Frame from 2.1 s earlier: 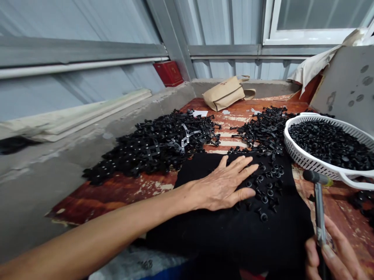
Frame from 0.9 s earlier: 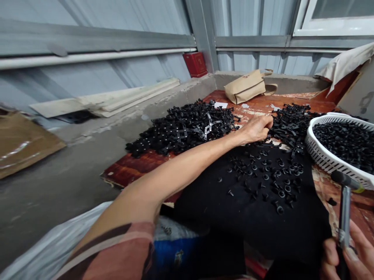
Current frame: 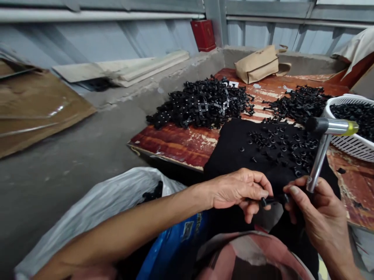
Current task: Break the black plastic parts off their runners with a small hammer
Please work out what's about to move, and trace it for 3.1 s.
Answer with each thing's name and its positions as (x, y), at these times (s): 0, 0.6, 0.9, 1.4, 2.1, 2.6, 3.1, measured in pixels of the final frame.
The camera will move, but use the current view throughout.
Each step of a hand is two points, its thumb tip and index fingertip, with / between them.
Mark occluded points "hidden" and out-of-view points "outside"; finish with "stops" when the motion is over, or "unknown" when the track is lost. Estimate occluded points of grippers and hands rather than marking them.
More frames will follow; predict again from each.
small hammer with yellow and black tips: (316, 171) (295, 197) (286, 201) (311, 204) (295, 164) (353, 203) (348, 214)
black plastic cross-linked piece: (273, 201) (259, 199) (256, 194) (284, 194) (276, 180) (291, 181) (291, 182)
left hand: (276, 196)/(271, 197) (258, 187)/(259, 201) (253, 188)/(252, 200) (285, 184)/(279, 198) (272, 176)/(267, 185) (287, 175)/(286, 176) (289, 175)/(286, 178)
right hand: (290, 187)/(296, 185) (275, 197)/(282, 197) (265, 204)/(271, 203) (295, 209)/(293, 210) (296, 178)/(303, 185) (336, 210)/(334, 216) (329, 220)/(329, 224)

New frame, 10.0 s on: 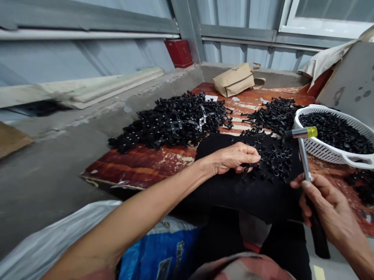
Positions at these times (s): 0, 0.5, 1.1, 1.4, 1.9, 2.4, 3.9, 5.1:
small hammer with yellow and black tips: (308, 179) (310, 200) (322, 219) (318, 201) (347, 215) (347, 220) (309, 188) (342, 191)
black plastic cross-linked piece: (254, 166) (278, 217) (289, 198) (285, 185) (273, 163) stops
left hand: (264, 161)/(256, 167) (289, 199)/(282, 202) (296, 188)/(290, 191) (286, 178)/(284, 176) (274, 159)/(273, 160) (272, 162)/(271, 162) (272, 162)/(269, 162) (276, 161)/(270, 170)
right hand: (303, 182)/(296, 182) (295, 206)/(299, 209) (301, 219)/(302, 219) (298, 203)/(302, 206) (319, 215)/(322, 218) (321, 220)/(326, 223) (316, 208)/(310, 183) (328, 211)/(334, 183)

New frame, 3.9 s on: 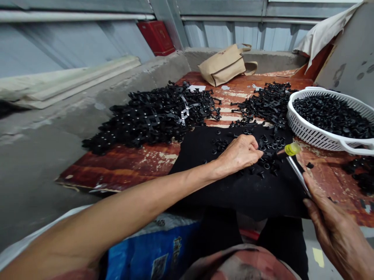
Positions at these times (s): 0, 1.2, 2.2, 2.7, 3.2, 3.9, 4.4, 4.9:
small hammer with yellow and black tips: (302, 180) (339, 185) (334, 194) (327, 197) (320, 194) (297, 165) (299, 163) (295, 165)
black plastic cross-linked piece: (264, 158) (264, 157) (271, 162) (270, 160) (270, 161) (269, 159) stops
left hand: (262, 154)/(259, 155) (266, 153)/(257, 163) (267, 158)/(257, 166) (267, 157)/(261, 166) (266, 159)/(260, 167) (264, 161)/(260, 166) (261, 160)/(259, 164) (262, 160)/(257, 164)
right hand: (309, 202)/(303, 175) (323, 207)/(329, 175) (330, 214)/(338, 188) (327, 220)/(328, 192) (316, 215)/(323, 186) (310, 193)/(303, 166) (311, 192)/(301, 164) (312, 195)/(301, 167)

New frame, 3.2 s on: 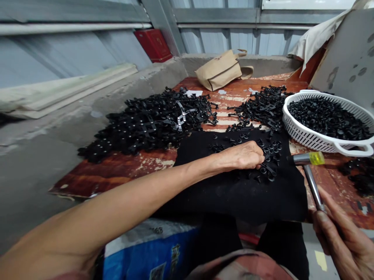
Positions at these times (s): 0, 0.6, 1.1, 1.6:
small hammer with yellow and black tips: (316, 197) (293, 169) (294, 166) (290, 169)
right hand: (313, 219)/(318, 188) (306, 196)/(298, 170) (307, 195)/(296, 167) (308, 198)/(296, 171)

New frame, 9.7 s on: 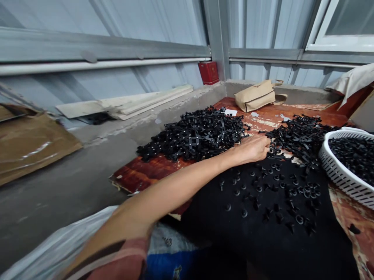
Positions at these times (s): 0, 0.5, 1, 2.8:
black plastic cross-linked piece: hidden (279, 139) (288, 201) (209, 204)
left hand: (269, 151)/(268, 155) (276, 145)/(276, 142) (308, 212)/(292, 199) (221, 199)/(209, 199)

